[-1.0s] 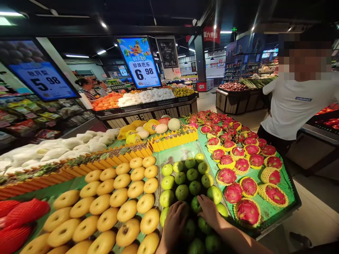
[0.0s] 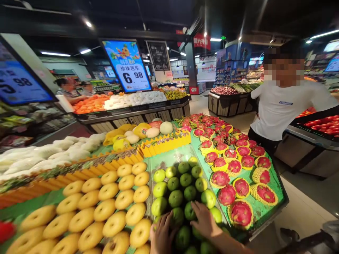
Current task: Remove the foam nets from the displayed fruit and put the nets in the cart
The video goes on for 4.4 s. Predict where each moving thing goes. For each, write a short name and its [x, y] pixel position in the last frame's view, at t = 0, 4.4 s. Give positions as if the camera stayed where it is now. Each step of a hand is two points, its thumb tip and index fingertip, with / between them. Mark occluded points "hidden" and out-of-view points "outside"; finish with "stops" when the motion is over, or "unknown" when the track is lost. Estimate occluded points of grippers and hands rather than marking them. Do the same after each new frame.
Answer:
pink dragon fruit: [241, 214] [259, 191]
yellow foam net: [233, 217] [247, 212]
left hand: [172, 227]/[175, 214] [248, 204]/[237, 184]
right hand: [193, 225]/[191, 202] [260, 192]/[253, 184]

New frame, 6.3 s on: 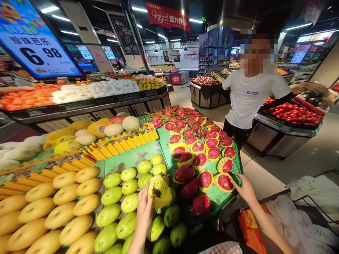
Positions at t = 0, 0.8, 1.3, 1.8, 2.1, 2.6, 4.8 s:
yellow foam net: [160, 191] [165, 187] [190, 186] [210, 177] [207, 172] [208, 171] [170, 199]
pink dragon fruit: [225, 183] [222, 181] [226, 182] [226, 182] [225, 182] [224, 181] [217, 188]
yellow foam net: [217, 181] [219, 177] [222, 176] [231, 169] [230, 161] [229, 168] [173, 200]
left hand: [154, 191]/[154, 187] [165, 189]/[166, 185] [197, 195]/[194, 182] [220, 184]/[216, 175] [220, 181]/[216, 178] [212, 170]/[211, 176] [158, 183]/[158, 192]
right hand: [231, 180]/[232, 175] [223, 189]/[222, 175] [223, 190]/[224, 177] unknown

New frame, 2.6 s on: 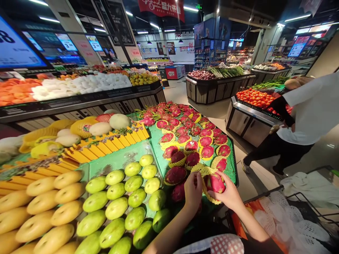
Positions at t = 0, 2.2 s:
yellow foam net: [198, 174] [156, 205]
pink dragon fruit: [216, 183] [210, 188]
yellow foam net: [208, 186] [159, 211]
left hand: [202, 173]/[202, 179] [143, 189]/[145, 197]
right hand: [210, 191]/[214, 173] [225, 166]/[222, 161]

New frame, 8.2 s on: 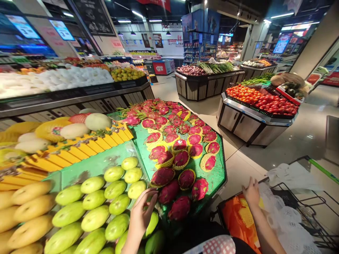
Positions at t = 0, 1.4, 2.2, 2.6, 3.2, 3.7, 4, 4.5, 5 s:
pink dragon fruit: [210, 162] [198, 179] [179, 181] [171, 190] [187, 173] [206, 169] [212, 176] stops
yellow foam net: [204, 162] [197, 176] [169, 184] [156, 193] [152, 190] [121, 202] [120, 201] [121, 214] [136, 224]
left hand: [158, 195]/[158, 195] [188, 200]/[183, 179] [162, 177]/[166, 177] [150, 183]/[152, 186] [139, 185]/[144, 186] [106, 202]/[109, 206] [108, 201]/[107, 206] [105, 208]/[105, 210] [143, 202]/[143, 213]
right hand: [241, 184]/[246, 177] [200, 178]/[200, 168] [178, 193]/[177, 170] [172, 202]/[173, 177] [192, 171]/[193, 161] [213, 174]/[206, 162] [222, 180]/[208, 173] [199, 172]/[193, 166] [192, 186]/[181, 174]

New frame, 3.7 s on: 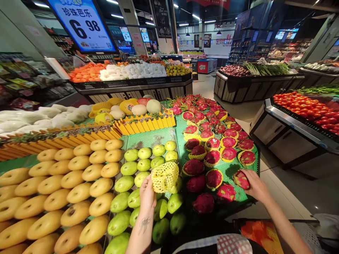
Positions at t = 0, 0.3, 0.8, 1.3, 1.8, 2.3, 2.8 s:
pink dragon fruit: [242, 180] [244, 189] [249, 190] stops
yellow foam net: [165, 177] [164, 176] [165, 187] [174, 202] [183, 208] [200, 206] [185, 189]
pink dragon fruit: [213, 179] [213, 179] [213, 179] [211, 179] [211, 179] [219, 186] [217, 184]
yellow foam net: [213, 188] [213, 188] [213, 188] [211, 187] [211, 187] [210, 184] [193, 179]
left hand: [156, 172]/[155, 176] [157, 172]/[154, 175] [154, 177]/[153, 178] [180, 185]/[177, 195] [194, 195]/[188, 200] [211, 198]/[206, 189] [181, 177]/[179, 185]
right hand: [245, 188]/[240, 171] [252, 198]/[237, 184] [228, 179]/[223, 170] [217, 189]/[209, 172] [218, 186]/[209, 176] [212, 197]/[214, 176] [223, 183]/[217, 179]

